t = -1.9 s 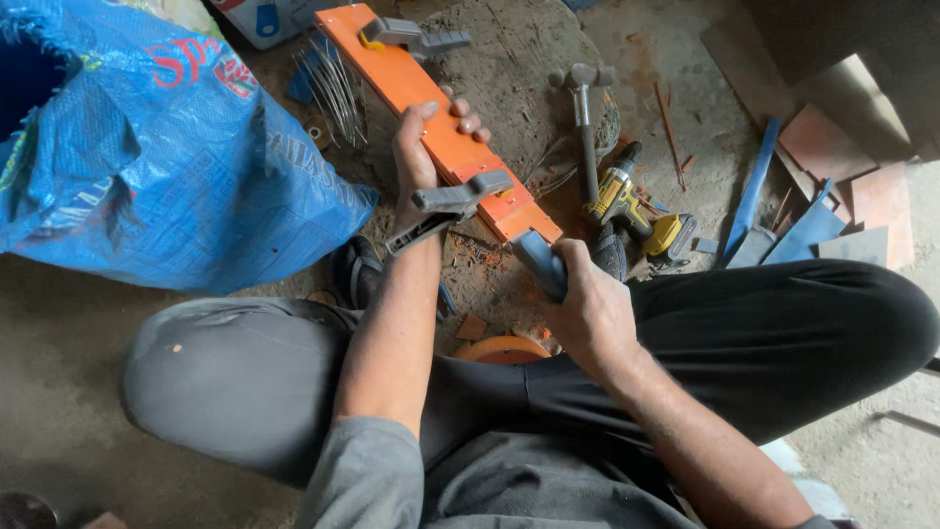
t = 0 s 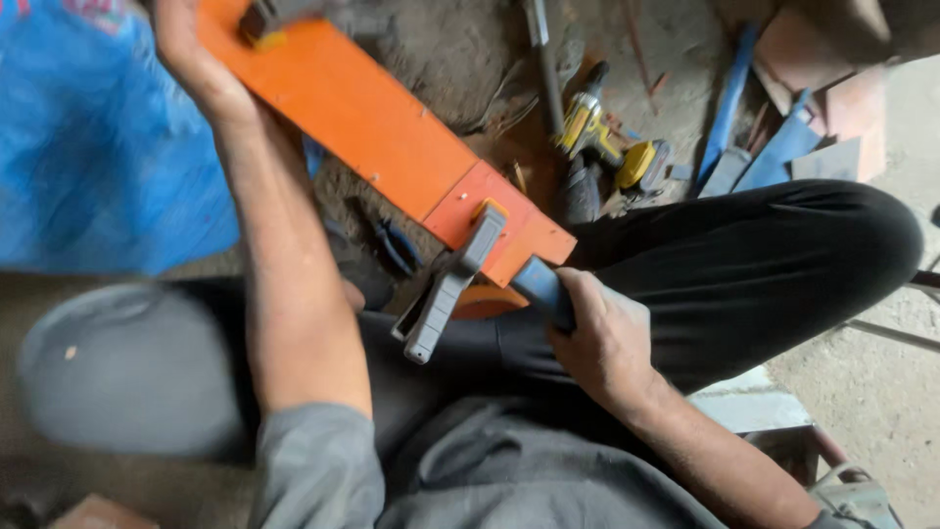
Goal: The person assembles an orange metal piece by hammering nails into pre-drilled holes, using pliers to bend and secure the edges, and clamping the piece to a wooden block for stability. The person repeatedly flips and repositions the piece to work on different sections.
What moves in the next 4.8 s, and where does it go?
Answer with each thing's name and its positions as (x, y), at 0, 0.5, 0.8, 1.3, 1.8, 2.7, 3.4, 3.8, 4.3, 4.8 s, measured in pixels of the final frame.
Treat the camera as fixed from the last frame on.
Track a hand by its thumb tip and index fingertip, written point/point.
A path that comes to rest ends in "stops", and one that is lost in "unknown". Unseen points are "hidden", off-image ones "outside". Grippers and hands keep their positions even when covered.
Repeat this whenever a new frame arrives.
orange sheath half with raised edges: (374, 125) (392, 141) (401, 150) (416, 161) (416, 164) (333, 162) (387, 141) (385, 153) (432, 209) (423, 180)
machete with blue handle: (540, 288) (546, 298) (529, 290) (535, 300) (536, 304) (684, 313) (653, 4) outside (619, 18) (619, 18)
gray spring clamp with yellow pads: (301, 15) (341, 28) (362, 35) (377, 56) (377, 59) (250, 91) (380, 35) (394, 53) (461, 130) (458, 105)
gray spring clamp with yellow pads: (452, 287) (436, 271) (427, 262) (455, 286) (467, 290) (392, 256) (446, 300) (427, 306) (430, 347) (431, 328)
right hand: (551, 317)/(557, 278) (553, 329)/(555, 279) (566, 361)/(564, 304) (567, 354)/(568, 302) (562, 353)/(563, 301) (698, 414)/(706, 361) (646, 93)/(678, 78) (617, 107)/(643, 86) (500, 184)/(449, 102) (491, 146)/(461, 77)

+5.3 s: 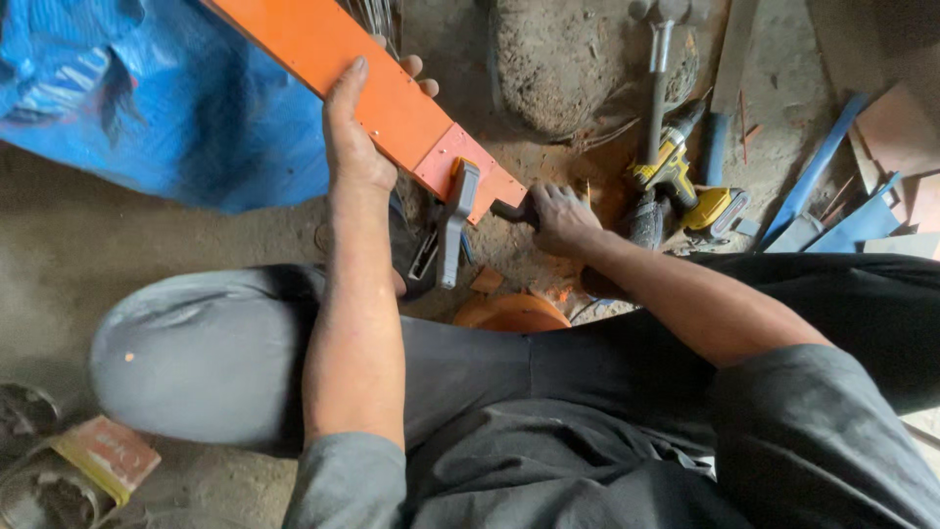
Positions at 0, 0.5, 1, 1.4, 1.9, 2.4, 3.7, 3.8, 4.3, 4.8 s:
orange sheath half with raised edges: (367, 91) (373, 79) (314, 62) (308, 62) (380, 28) (333, 35) (424, 41) (472, 51) (548, 65) (564, 72)
flat pale orange sheath panel: hidden hidden hidden hidden hidden hidden (406, 77) (420, 67) (447, 82) (459, 80)
gray spring clamp with yellow pads: (517, 212) (544, 185) (474, 169) (429, 76) (456, 44) stops
gray spring clamp with yellow pads: (451, 223) (465, 204) (431, 237) (418, 225) (486, 172) (494, 221) hidden hidden hidden hidden
left hand: (357, 68)/(381, 47) (367, 58)/(386, 35) (345, 76)/(352, 74) (340, 75)/(349, 69) (400, 37)/(407, 14) (366, 34)/(381, 5) (383, 12)/(442, 27) (373, 17)/(435, 17) (380, 4)/outside outside
right hand: (538, 230)/(536, 192) (537, 203)/(553, 163) (466, 181)/(471, 183) (424, 94)/(438, 72) (542, 162)/(508, 171) (485, 262)/(480, 242) (504, 216)/(505, 136) (536, 211)/(518, 142) (631, 157)/(567, 148) (647, 159)/(581, 145)

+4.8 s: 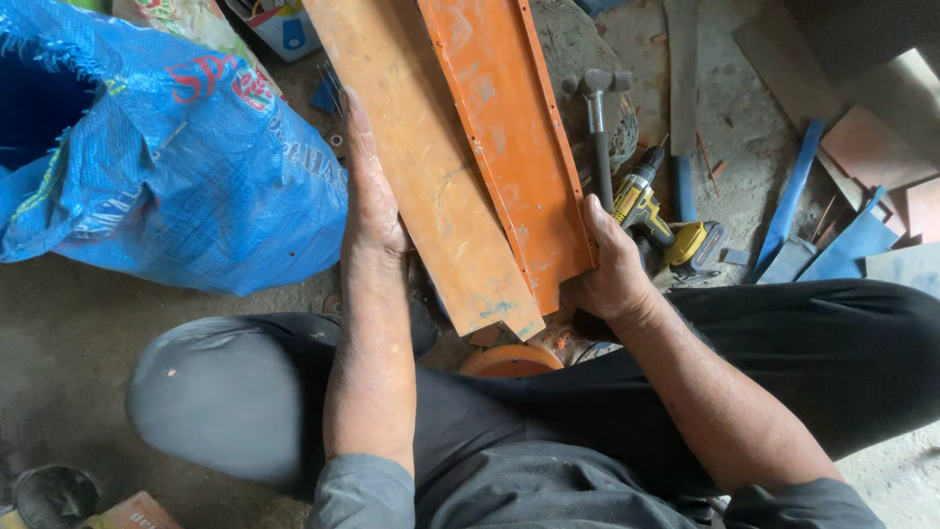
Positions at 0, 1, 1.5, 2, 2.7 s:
orange sheath half with raised edges: (511, 140) (515, 142) (519, 161) (517, 162) (539, 127)
flat pale orange sheath panel: (419, 162) (417, 173) (429, 189) (422, 190) (313, 169)
left hand: (343, 106)/(398, 65) (326, 112)/(382, 67) (335, 115)/(388, 70) (324, 107)/(391, 76) (232, 98)/(310, 105)
right hand: (596, 200)/(540, 196) (591, 218)/(533, 209) (593, 227)/(532, 209) (587, 223)/(530, 209) (558, 194)/(553, 176)

